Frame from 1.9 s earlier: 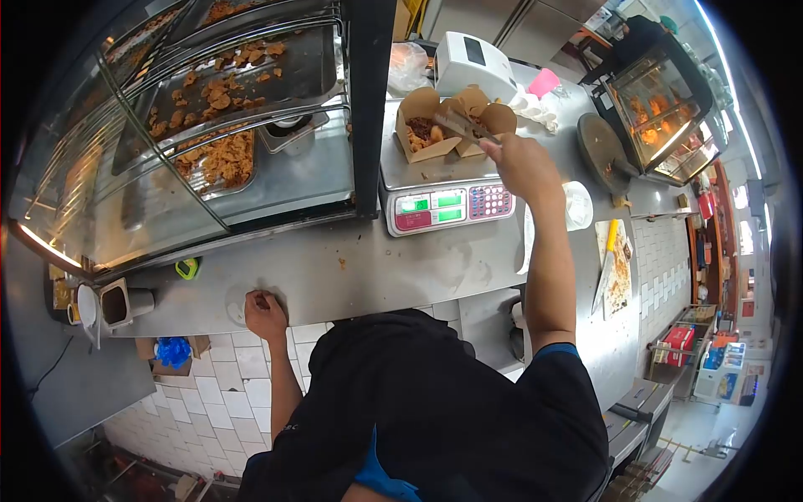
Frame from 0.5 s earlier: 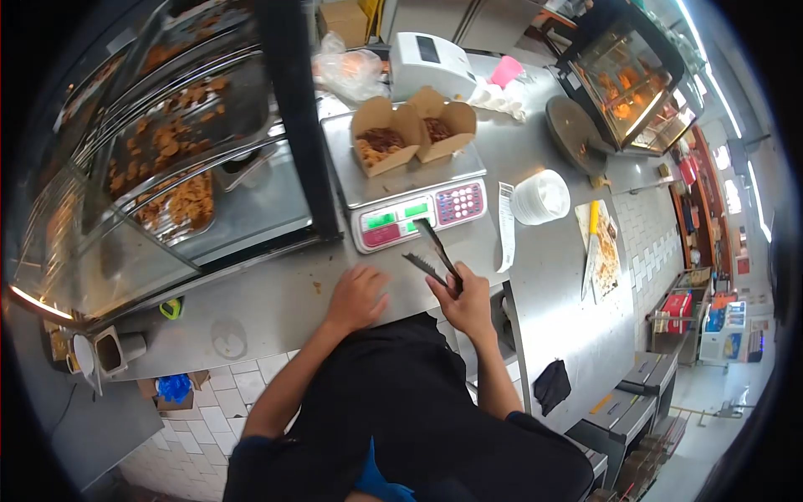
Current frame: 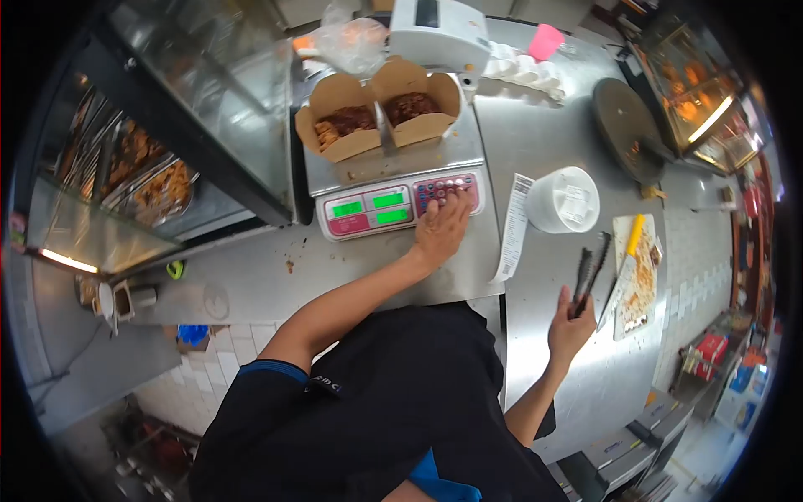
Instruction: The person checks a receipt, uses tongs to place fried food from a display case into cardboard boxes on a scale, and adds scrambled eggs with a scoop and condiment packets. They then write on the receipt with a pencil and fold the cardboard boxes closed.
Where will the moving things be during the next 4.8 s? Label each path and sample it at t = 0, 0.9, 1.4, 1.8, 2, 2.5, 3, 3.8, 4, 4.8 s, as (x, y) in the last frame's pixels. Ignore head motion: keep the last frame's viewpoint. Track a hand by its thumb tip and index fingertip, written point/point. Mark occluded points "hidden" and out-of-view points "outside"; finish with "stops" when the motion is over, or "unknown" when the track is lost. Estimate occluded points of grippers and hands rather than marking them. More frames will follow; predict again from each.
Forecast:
metal tongs: (587, 276) (167, 220) (134, 157) (158, 104) (161, 95) (158, 93) (164, 92) (347, 165) (439, 103) (113, 201)
left hand: (460, 219)/(466, 190) (258, 325)/(258, 323) (312, 369)/(315, 371) (274, 328)/(278, 326) (282, 336)/(286, 336) (279, 345)/(281, 344) (276, 338)/(278, 337) (281, 335)/(287, 336) (284, 331)/(288, 330) (294, 345)/(298, 346)
right hand: (564, 284)/(568, 305) (210, 256)/(222, 233) (128, 166)/(156, 151) (155, 105)/(187, 105) (150, 107)/(194, 99) (153, 88)/(169, 87) (164, 97)/(172, 85) (342, 215)/(377, 226) (439, 127)/(477, 146) (119, 217)/(147, 206)

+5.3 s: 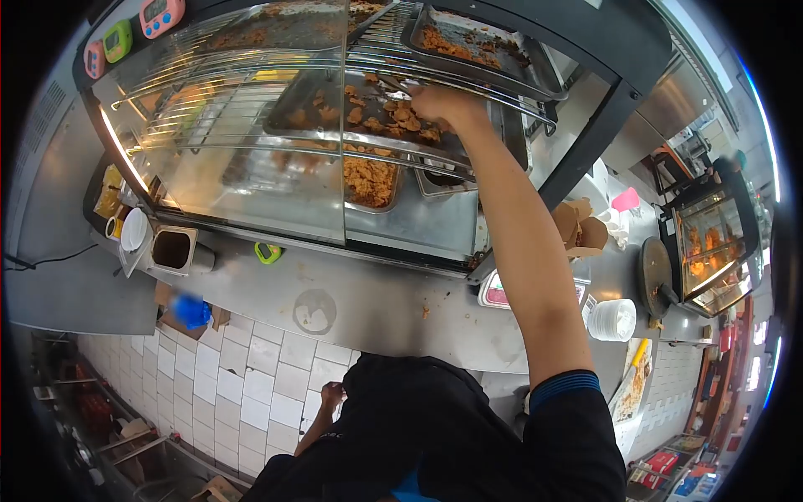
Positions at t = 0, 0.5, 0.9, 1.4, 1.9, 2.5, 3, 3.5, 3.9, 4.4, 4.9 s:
metal tongs: (399, 89) (407, 96) (619, 266) (605, 251) (548, 247) (416, 106) (380, 119) (510, 208) (622, 260) (584, 252) (413, 114)
left hand: (342, 380)/(343, 380) (333, 373)/(335, 373) (336, 366)/(333, 368) (332, 358)/(332, 358) (333, 367)/(331, 367) (343, 382)/(341, 385) (334, 370)/(335, 371) (334, 372)/(334, 372) (340, 363)/(340, 367) (339, 372)/(339, 373) (345, 369)/(346, 370)
right hand: (408, 82)/(425, 102) (429, 118)/(450, 131) (621, 288)/(612, 296) (611, 261)/(614, 289) (575, 286)/(587, 280) (446, 116)/(472, 136) (391, 127)/(426, 136) (531, 248)/(552, 253) (622, 275)/(622, 290) (597, 290)/(603, 292) (437, 120)/(463, 133)

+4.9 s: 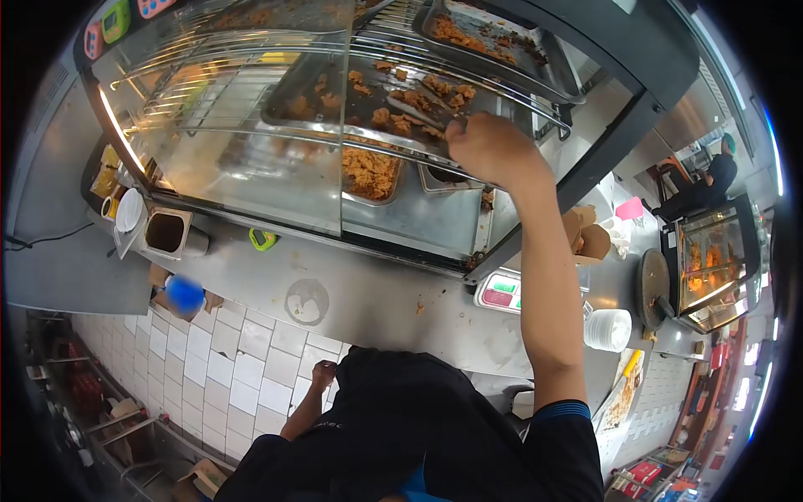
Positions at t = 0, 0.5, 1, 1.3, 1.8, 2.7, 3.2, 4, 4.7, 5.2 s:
metal tongs: (420, 107) (420, 103) (533, 201) (615, 268) (602, 251) (616, 257) (590, 335) (623, 336) stops
open brown cardboard food box: (571, 228) (571, 228) (571, 228) (571, 228) (571, 228) (571, 228) (571, 228) (571, 228) (555, 230) (563, 326)
open brown cardboard food box: (591, 236) (591, 236) (591, 236) (591, 236) (591, 236) (591, 236) (591, 236) (591, 236) (591, 246) (545, 421)
sliding glass display case door: (232, 119) (232, 119) (232, 119) (232, 119) (232, 119) (232, 119) (232, 119) (380, 139) (451, 156) (451, 156)
left hand: (335, 359)/(336, 360) (324, 357)/(325, 357) (331, 359)/(331, 358) (324, 358)/(322, 361) (330, 352)/(330, 350) (327, 356)/(326, 354) (321, 351)/(321, 353) (381, 163)/(319, 128) (531, 229)/(513, 230) (541, 303)/(530, 302)
right hand: (446, 114)/(472, 129) (436, 110)/(464, 131) (570, 243)/(566, 263) (622, 290)/(610, 307) (613, 268)/(607, 281) (622, 280)/(613, 295) (573, 333)/(566, 342) (626, 348)/(627, 352) (594, 240)/(585, 246) (538, 437)/(528, 438)

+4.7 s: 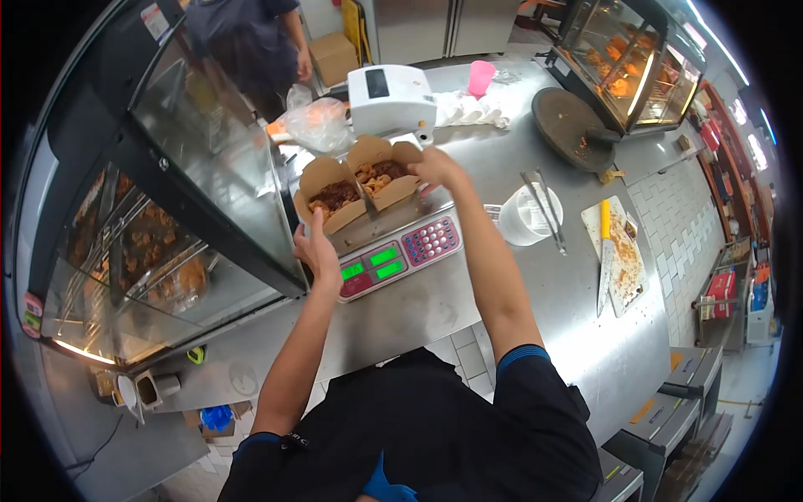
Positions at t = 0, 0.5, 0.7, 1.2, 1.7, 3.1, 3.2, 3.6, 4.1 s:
open brown cardboard food box: (329, 197) (385, 286) (458, 377) (538, 466) (578, 452) (688, 275) (697, 255) (706, 212) (699, 159)
open brown cardboard food box: (384, 173) (490, 371) (502, 462) outside (600, 496) (721, 293) (718, 293) (724, 257) (716, 163)
left hand: (314, 215)/(313, 223) (365, 273)/(369, 273) (438, 353)/(445, 350) (529, 445)/(525, 442) (569, 438)/(564, 433) (682, 278)/(675, 280) (692, 258)/(685, 260) (703, 210)/(699, 215) (699, 159)/(694, 163)
right hand: (403, 157)/(411, 165) (506, 385)/(503, 388) (502, 475)/(496, 472) outside (599, 501)/(587, 499) (719, 299)/(713, 301) (716, 299)/(711, 302) (723, 263)/(719, 269) (715, 167)/(712, 173)

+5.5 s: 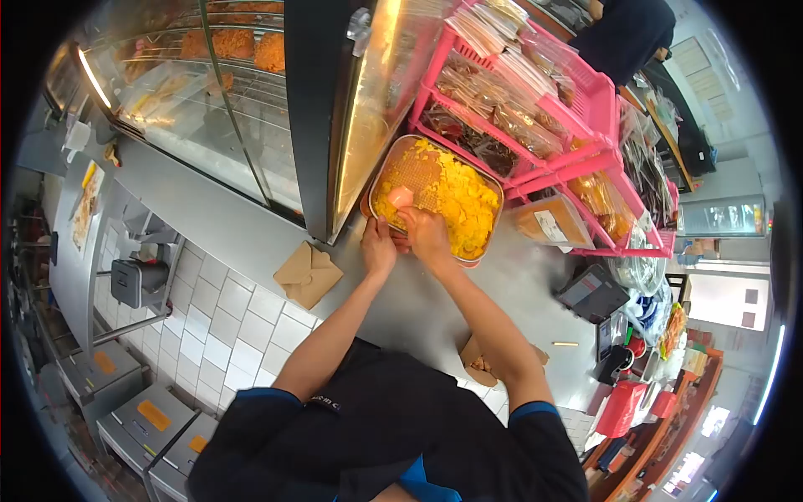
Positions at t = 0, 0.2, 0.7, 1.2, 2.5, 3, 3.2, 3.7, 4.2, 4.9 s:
small pink scoop: (401, 198) (390, 204) (472, 212) (517, 360) (423, 222) (416, 195) (407, 211) (531, 277) (526, 377) (529, 376)
left hand: (381, 213)/(391, 218) (379, 211)/(392, 219) (406, 243)/(407, 258) (482, 351)/(480, 331) (397, 221)/(410, 238) (388, 211)/(398, 230) (387, 211)/(396, 229) (436, 280)/(436, 290) (482, 318)/(476, 326) unknown
right hand: (401, 211)/(403, 209) (399, 204)/(398, 203) (500, 224)/(488, 219) (516, 375)/(522, 367) (446, 211)/(441, 211) (439, 197)/(432, 196) (424, 211)/(418, 213) (561, 307)/(552, 293) (534, 402)/(540, 396) (531, 401)/(535, 394)

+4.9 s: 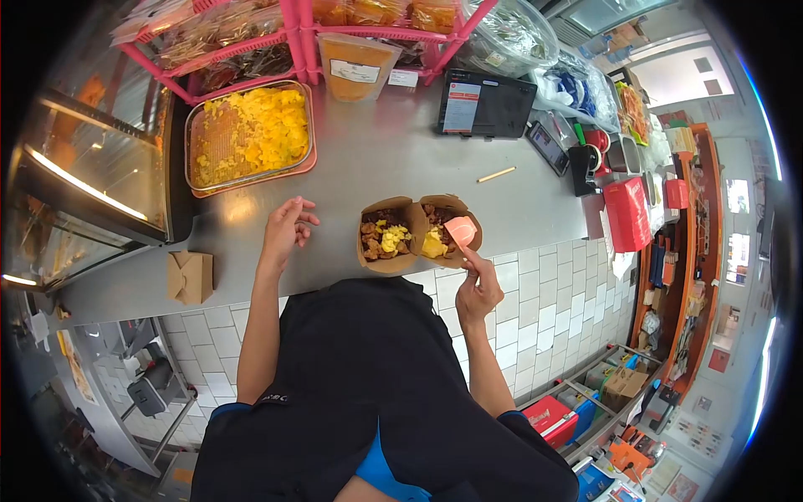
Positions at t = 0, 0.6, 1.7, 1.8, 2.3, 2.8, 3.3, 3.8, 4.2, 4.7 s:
small pink scoop: (460, 231) (288, 142) (215, 118) (215, 118) (215, 118) (215, 118) (215, 118) (215, 118) (215, 118) hidden
clear packet of green condiment: hidden hidden (540, 7) (535, 33) (459, 219) (453, 229) (446, 241) (446, 241) hidden hidden
clear packet of green condiment: hidden hidden hidden hidden (371, 237) (348, 260) (425, 235) (384, 233) hidden hidden
clear packet of green condiment: hidden hidden hidden hidden (374, 234) (352, 261) (337, 332) (304, 287) hidden hidden
right hand: (472, 258)/(468, 247) (314, 130)/(308, 127) (551, 15)/(552, 13) (557, 50)/(551, 49) (477, 218)/(471, 205) (430, 219)/(429, 211) (446, 229)/(435, 226) (311, 268)/(298, 248) (266, 363)/(257, 351) (106, 380)/(104, 376)

